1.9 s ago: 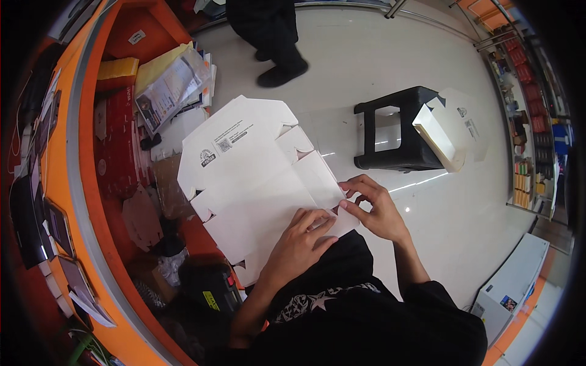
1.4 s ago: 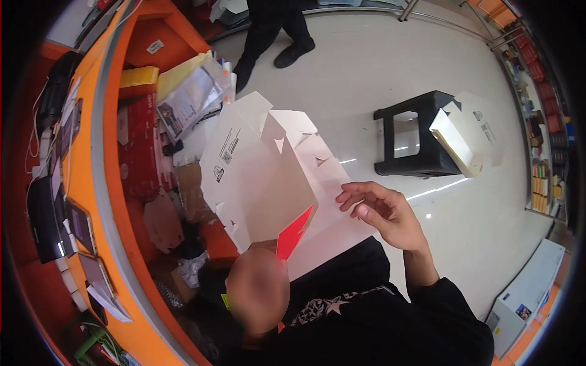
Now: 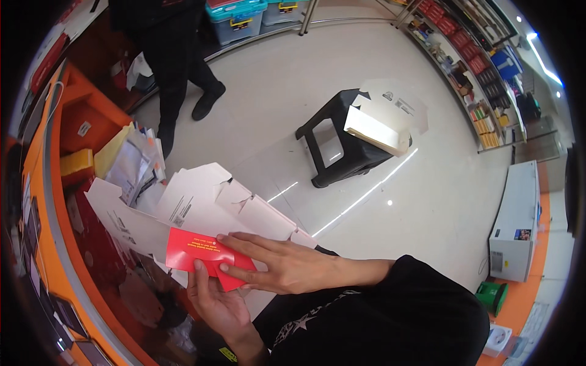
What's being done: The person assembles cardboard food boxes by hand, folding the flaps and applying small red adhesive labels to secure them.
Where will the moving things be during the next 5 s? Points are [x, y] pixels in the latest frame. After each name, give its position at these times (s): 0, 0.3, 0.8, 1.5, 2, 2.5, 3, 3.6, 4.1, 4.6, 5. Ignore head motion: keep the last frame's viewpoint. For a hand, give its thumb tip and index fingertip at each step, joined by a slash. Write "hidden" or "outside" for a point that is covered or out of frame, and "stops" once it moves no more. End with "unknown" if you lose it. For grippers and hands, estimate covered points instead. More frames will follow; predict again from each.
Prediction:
folded white and red food box: [385, 117] [385, 117] [393, 119] [179, 174] [140, 258] [128, 317] [123, 322] [128, 316] [125, 309] [127, 295] [127, 295]
white and red cardboard box blank: [169, 242] [167, 232] [177, 230] [228, 236] stops
white and red cardboard box blank: [141, 300] [141, 300] [141, 300] [141, 300] [141, 300] [141, 300] [141, 300] [141, 300] [141, 300] [149, 296] [141, 262]
stack of flat white box blanks: [233, 210] [233, 210] [233, 210] [233, 210] [209, 254] [219, 241] [218, 240] [216, 244] [213, 243] [198, 245] [192, 256]
left hand: [194, 266]/[196, 248] [195, 262]/[199, 247] [225, 247]/[231, 242] [176, 247]/[159, 234] [134, 295]/[136, 286] [148, 317]/[150, 309] [146, 321]/[145, 316] [143, 326]/[139, 328] [138, 343]/[137, 341] [149, 325]/[140, 325] [162, 335]/[144, 328]
right hand: [253, 289]/[226, 266] [247, 284]/[226, 260] [374, 148]/[388, 126] [241, 231]/[209, 222] [255, 260]/[222, 242] [268, 254]/[249, 230] [271, 254]/[257, 227] [274, 256]/[258, 228] [273, 255]/[258, 228] [266, 252]/[251, 227] [264, 252]/[247, 229]

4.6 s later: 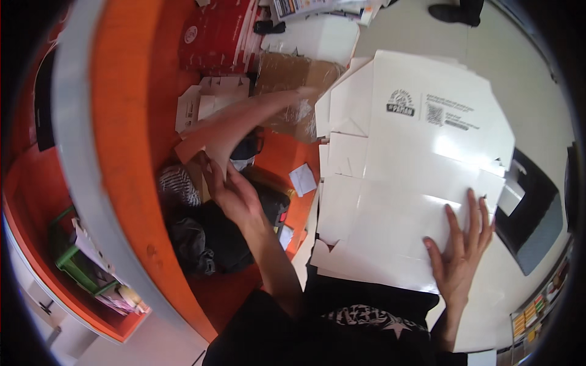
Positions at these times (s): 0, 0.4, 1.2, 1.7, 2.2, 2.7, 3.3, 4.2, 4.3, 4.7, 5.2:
white and red cardboard box blank: [238, 124] [270, 84] [399, 164] [403, 141] [383, 111] [386, 121] [402, 144] [397, 156] [400, 156] [404, 165] [417, 175]
stack of flat white box blanks: [412, 176] [409, 185] [412, 207] [486, 273] stops
left hand: [209, 166]/[195, 153] [218, 200]/[199, 170] [343, 203]/[307, 166] [436, 246]/[442, 214] [410, 198]/[429, 184] [448, 217]/[463, 203] [456, 230]/[461, 227] [456, 239]/[463, 221] [457, 247]/[465, 227] [458, 259]/[466, 228] [451, 264]/[456, 244]
right hand: [430, 240]/[452, 208] [428, 236]/[449, 206] [464, 226]/[491, 209] [466, 247]/[481, 225] [449, 302]/[471, 283] [447, 285]/[458, 275] [437, 272]/[451, 266] [447, 264]/[470, 225] [448, 256]/[472, 219] [422, 263]/[467, 209] [502, 208]/[499, 194]

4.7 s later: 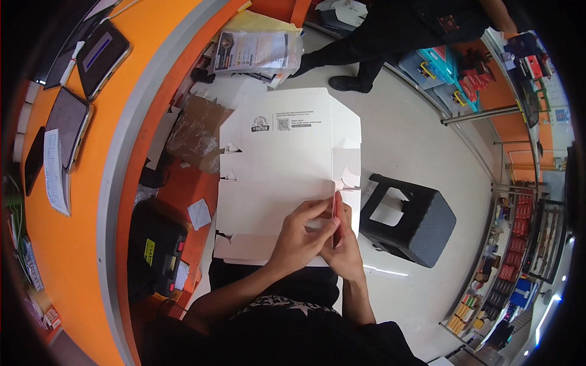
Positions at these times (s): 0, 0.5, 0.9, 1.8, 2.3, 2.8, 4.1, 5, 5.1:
white and red cardboard box blank: hidden hidden hidden hidden [287, 182] [287, 182] [292, 185] [318, 172] [307, 172]
white and red cardboard box blank: [286, 176] [297, 183] [288, 188] [279, 193] [417, 183] [430, 216] [421, 205] stops
stack of flat white box blanks: [348, 197] [348, 197] [348, 197] [348, 197] [348, 197] [348, 197] [295, 190] [307, 187] [349, 184]
left hand: [336, 219]/[336, 201] [334, 233]/[335, 222] [337, 225]/[337, 216] [331, 219]/[338, 212] [354, 266]/[361, 250] [250, 186]/[260, 176] [235, 186]/[212, 166] [268, 167]/[250, 147] [316, 202]/[309, 184]
right hand: [310, 241]/[335, 192] [362, 182]/[358, 177] [349, 202]/[350, 195] [335, 214]/[338, 210] [440, 214]/[432, 204] [436, 237]/[434, 240] [392, 232]/[407, 224] [374, 212]/[380, 203] [367, 219]/[371, 208]

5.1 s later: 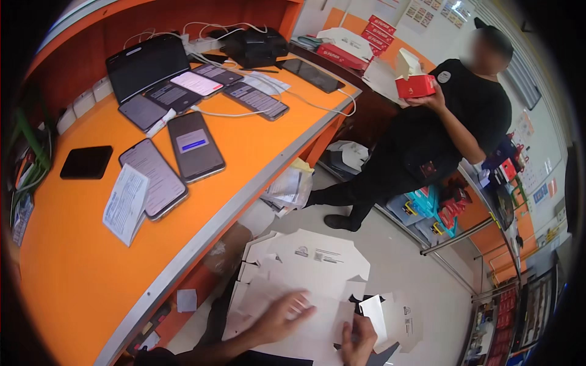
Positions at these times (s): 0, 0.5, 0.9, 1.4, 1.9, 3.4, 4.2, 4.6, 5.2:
white and red cardboard box blank: [300, 291] [288, 274] [291, 271] [292, 273] [285, 278] [285, 296] [282, 299] [291, 306] [318, 295]
left hand: [310, 308]/[307, 296] [302, 290]/[307, 288] [308, 293]/[313, 291] [311, 297]/[316, 298] [309, 307]/[309, 309] [316, 330]/[319, 318] [316, 331]/[318, 316] [331, 335]/[334, 323] [326, 345]/[337, 332]
right hand: [344, 327]/[349, 320] [332, 341]/[347, 321] [318, 333]/[325, 323] [307, 333]/[312, 323] [308, 329]/[310, 317] [323, 312]/[324, 309] [316, 313]/[317, 312] [336, 326]/[339, 316] [343, 317]/[344, 309]

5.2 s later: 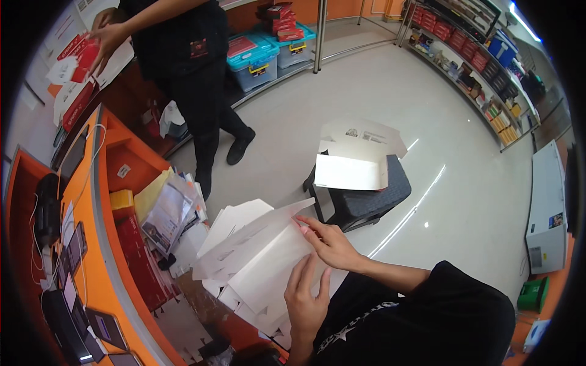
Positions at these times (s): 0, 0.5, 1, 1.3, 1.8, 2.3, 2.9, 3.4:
white and red cardboard box blank: [261, 256] [355, 135] [354, 153] [360, 157] [369, 158] [360, 157] [340, 190] [340, 190]
white and red cardboard box blank: [357, 156] [338, 175] [356, 182] [359, 186] hidden hidden hidden hidden
left hand: [325, 269]/[315, 252] [324, 207]/[323, 204] [331, 187]/[332, 188] [342, 190]/[332, 192] [334, 187]/[333, 183] [340, 166]/[324, 154] [250, 232]/[244, 222] [291, 226]/[279, 214]
right hand: [303, 233]/[298, 222] [383, 147]/[384, 145] [385, 161]/[385, 148] [390, 162]/[394, 149] [389, 167]/[391, 150] [390, 165]/[393, 149] [308, 246]/[304, 219] [315, 234]/[308, 216]

